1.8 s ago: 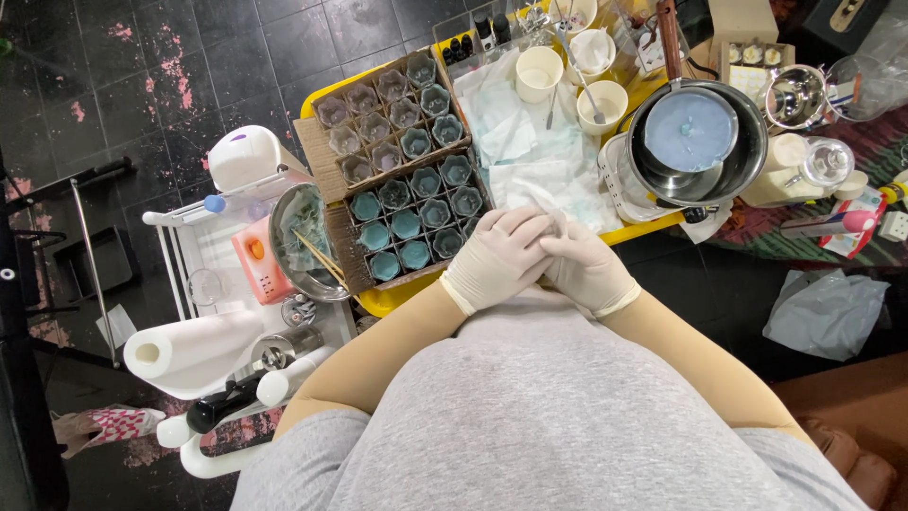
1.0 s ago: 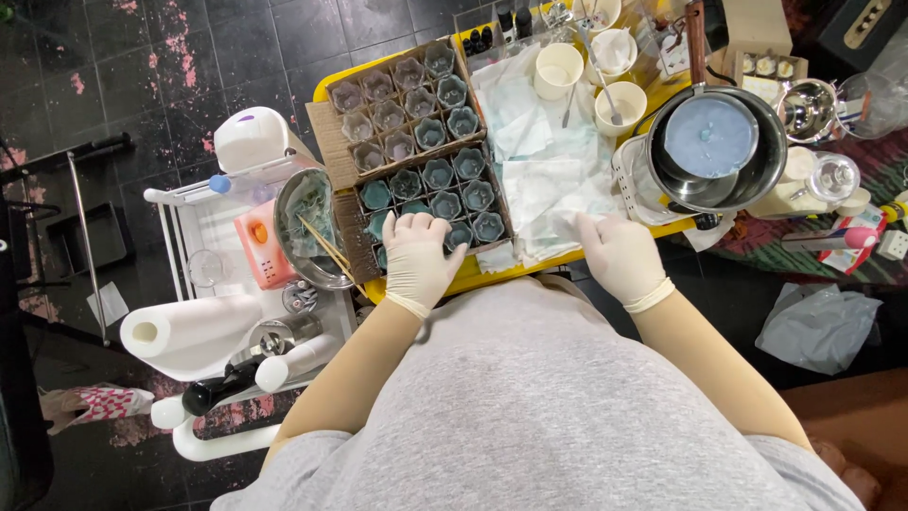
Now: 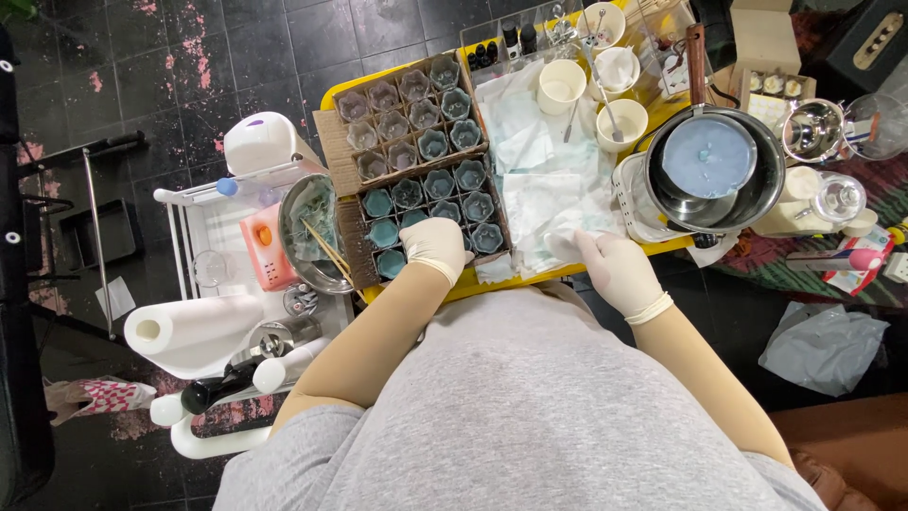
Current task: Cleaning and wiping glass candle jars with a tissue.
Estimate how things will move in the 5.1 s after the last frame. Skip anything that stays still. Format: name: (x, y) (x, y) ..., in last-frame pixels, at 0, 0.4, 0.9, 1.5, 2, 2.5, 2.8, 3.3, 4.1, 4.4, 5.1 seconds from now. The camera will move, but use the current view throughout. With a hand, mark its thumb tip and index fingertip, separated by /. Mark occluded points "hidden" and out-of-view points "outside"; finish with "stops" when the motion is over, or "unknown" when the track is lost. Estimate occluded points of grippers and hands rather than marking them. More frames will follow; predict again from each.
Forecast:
white tissue: (570, 234) (565, 237) (569, 246) (535, 252) (531, 246) (536, 250) (527, 206) (506, 233) (501, 227) (518, 220) (526, 224)
left hand: (471, 258)/(446, 248) (470, 260)/(443, 255) (470, 244)/(484, 234) (464, 262)/(485, 221) (464, 251)/(476, 199) (428, 241)/(491, 214) (459, 223)/(479, 212) (466, 233)/(493, 233) (491, 247)/(490, 217) (520, 262)/(502, 220) (509, 258)/(501, 218)
right hand: (578, 236)/(577, 247) (576, 236)/(573, 242) (570, 237)/(553, 226) (526, 259)/(518, 245) (526, 247)/(511, 228) (525, 236)/(527, 250) (536, 212)/(517, 212) (521, 254)/(504, 231) (518, 255)/(506, 229) (515, 237)/(524, 226) (514, 243)/(533, 221)

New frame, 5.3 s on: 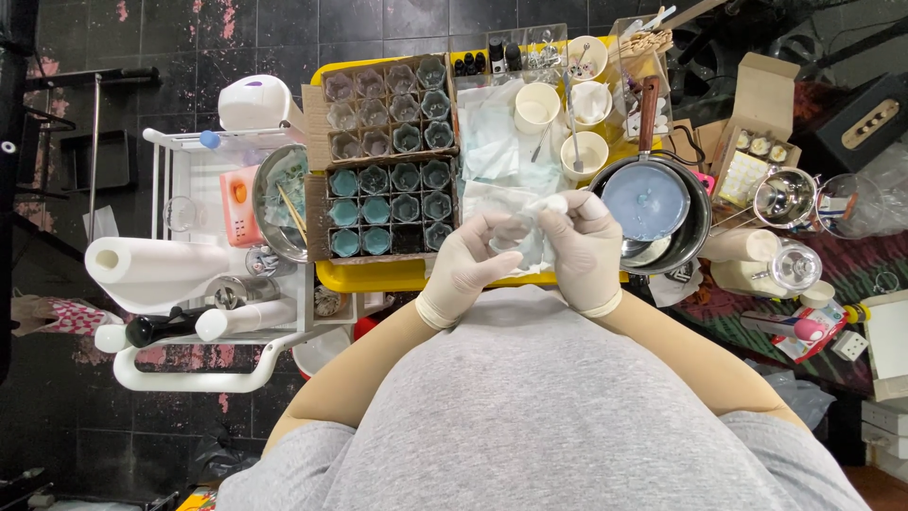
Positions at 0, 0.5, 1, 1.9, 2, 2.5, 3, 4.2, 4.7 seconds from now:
white tissue: (541, 224) (522, 235) (546, 219) (508, 213) (506, 216) (506, 237) (509, 216) (523, 243) (518, 248)
hexagonal glass candle jar: (508, 234) (497, 223) (504, 236) (476, 216) (474, 218) (476, 219) (479, 221) (403, 241) (399, 242)
left hand: (518, 259)/(521, 225) (504, 249)/(513, 204) (515, 267)/(516, 203) (466, 226)/(492, 192) (459, 228)/(487, 196) (448, 214)/(484, 180) (453, 228)/(509, 190) (425, 255)/(395, 216) (386, 199)/(355, 182)
right hand: (546, 213)/(550, 207) (519, 275)/(513, 236) (566, 220)/(537, 200) (491, 278)/(500, 202) (498, 276)/(499, 233) (491, 277)/(491, 242) (495, 275)/(501, 213) (525, 254)/(507, 243) (522, 258)/(508, 237)

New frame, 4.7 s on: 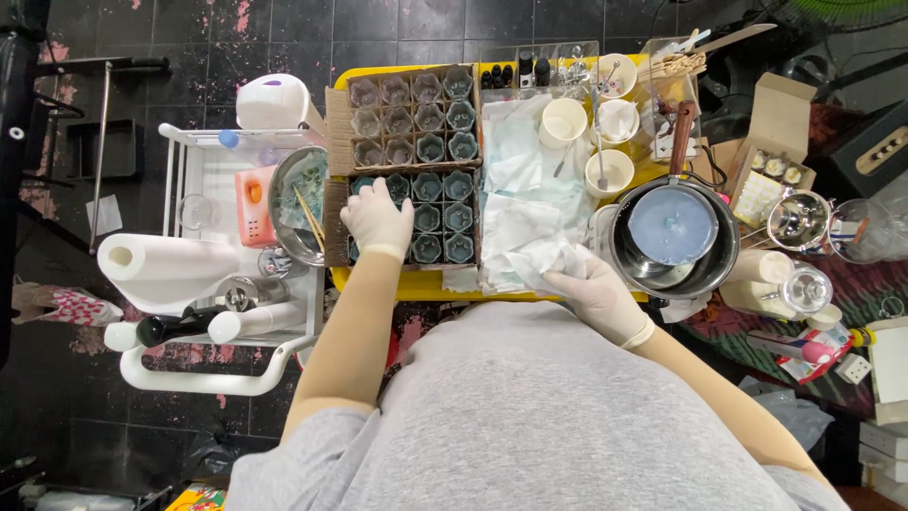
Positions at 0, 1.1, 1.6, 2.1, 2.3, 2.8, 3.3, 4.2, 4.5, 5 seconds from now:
white tissue: (548, 263) (554, 258) (589, 299) (604, 322) (605, 324) (595, 323) (665, 322) (671, 316) (681, 317) (623, 342)
hexagonal glass candle jar: (394, 187) (502, 231) (608, 240) (733, 256) (746, 260) (709, 251) (691, 251) (682, 259) (678, 262) (726, 271)
left hand: (409, 202)/(380, 184) (456, 229)/(479, 211) (538, 268)/(541, 211) (618, 279)/(625, 219) (626, 279)/(631, 220) (625, 269)/(628, 217) (608, 264)/(602, 219) (593, 275)/(594, 232) (596, 284)/(603, 233) (585, 294)/(607, 214)
right hand: (551, 273)/(537, 250) (561, 263)/(545, 255) (610, 295)/(604, 218) (626, 316)/(642, 240) (628, 316)/(645, 244) (615, 314)/(629, 242) (679, 313)/(701, 248) (681, 313)/(690, 260) (695, 318)/(705, 267) (639, 336)/(624, 259)

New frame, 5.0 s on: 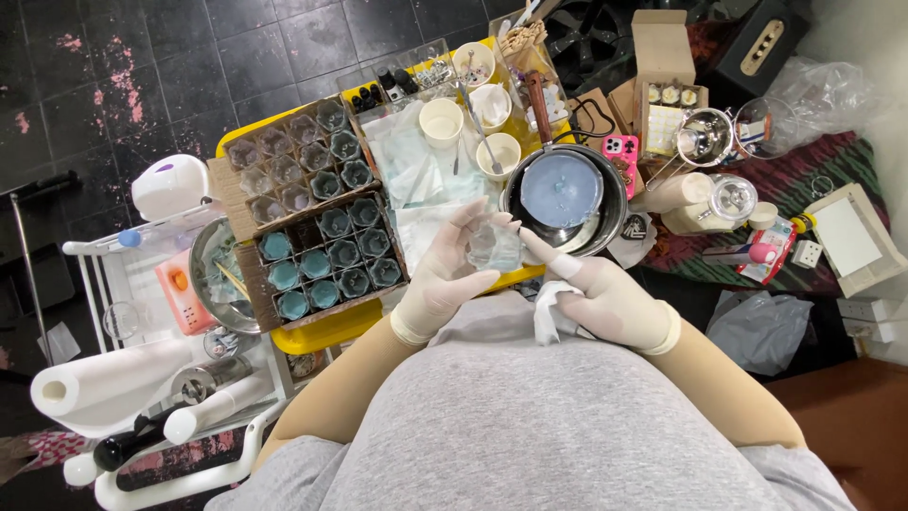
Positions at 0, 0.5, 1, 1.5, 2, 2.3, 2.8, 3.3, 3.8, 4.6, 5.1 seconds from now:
white tissue: (549, 311) (539, 310) (522, 305) (522, 306) (527, 306) (570, 287) (591, 259) (590, 260) (623, 291) (522, 299) (529, 285)
hexagonal glass candle jar: (492, 246) (474, 253) (482, 248) (488, 252) (493, 252) (487, 240) (486, 246) (483, 246) (489, 253) (482, 242) (475, 242)
left hand: (495, 279)/(488, 199) (496, 285)/(483, 228) (501, 267)/(488, 206) (505, 271)/(496, 212) (510, 274)/(500, 213) (504, 268)/(493, 207) (497, 268)/(499, 215) (495, 269)/(499, 215) (506, 291)/(496, 206) (499, 278)/(479, 204) (500, 285)/(473, 201)
right hand: (562, 300)/(524, 234) (550, 300)/(505, 235) (539, 294)/(504, 220) (537, 294)/(506, 220) (543, 294)/(510, 228) (584, 272)/(568, 209) (603, 261)/(587, 199) (608, 257)/(593, 211) (633, 276)/(607, 249) (525, 286)/(502, 218) (528, 267)/(505, 242)

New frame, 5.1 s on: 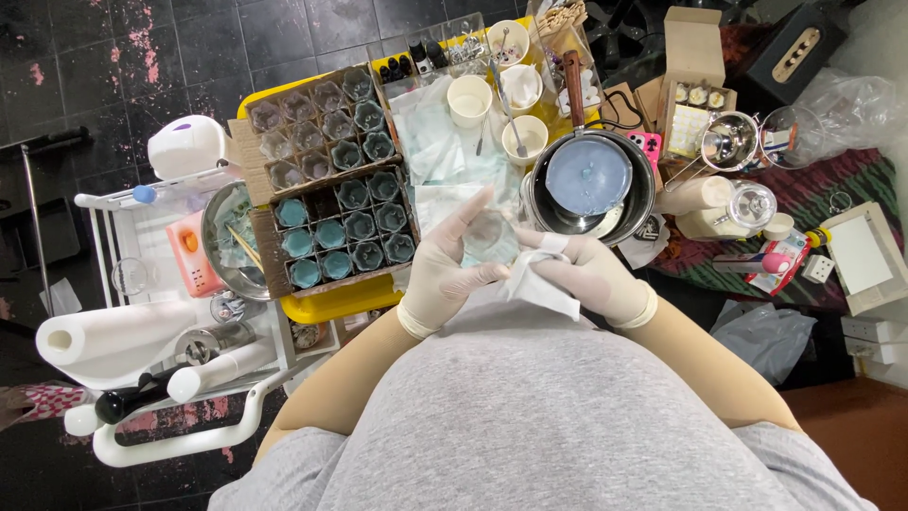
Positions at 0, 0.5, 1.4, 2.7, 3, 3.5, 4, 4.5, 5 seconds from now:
white tissue: (538, 282) (521, 303) (521, 300) (548, 295) (607, 275) (601, 276) (603, 280) (620, 274) (621, 278)
left hand: (510, 280)/(489, 192) (491, 242)/(478, 190) (502, 246)/(480, 183) (520, 254)/(506, 196) (510, 247)/(494, 190) (518, 257)/(510, 201) (512, 254)/(501, 198) (511, 255)/(502, 199) (513, 260)/(509, 206)
right hand: (538, 264)/(516, 237) (523, 287)/(506, 212) (524, 281)/(508, 219) (539, 275)/(515, 227) (616, 269)/(618, 197) (621, 262)/(602, 195) (620, 267)/(604, 211) (637, 261)/(613, 209) (632, 262)/(599, 220)

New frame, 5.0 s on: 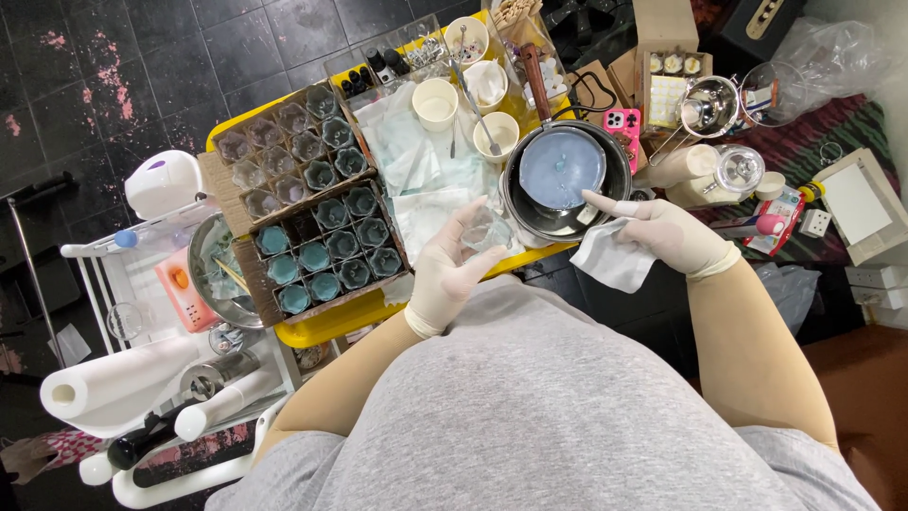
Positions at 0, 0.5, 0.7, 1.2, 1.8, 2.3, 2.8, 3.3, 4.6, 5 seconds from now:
white tissue: (611, 257) (615, 283) (553, 283) (521, 277) (514, 286) (521, 281) (536, 294) (526, 302) (587, 274) (588, 267)
hexagonal glass candle jar: (484, 230) (468, 235) (452, 231) (464, 251) (471, 246) (470, 241) (462, 228) (473, 230) (454, 226) (457, 226)
left hand: (499, 253)/(490, 200) (488, 261)/(479, 207) (476, 245)/(465, 205) (489, 277)/(472, 214) (486, 271)/(461, 205) (490, 266)/(466, 203) (482, 245)/(446, 185) (480, 243)/(465, 198) (467, 242)/(440, 191) (469, 243)/(442, 191)
right hand: (620, 240)/(583, 202) (629, 262)/(580, 214) (558, 267)/(522, 223) (528, 261)/(495, 222) (528, 269)/(484, 221) (538, 263)/(504, 220) (538, 274)/(495, 217) (532, 280)/(495, 222) (602, 266)/(578, 194) (598, 251)/(581, 186)

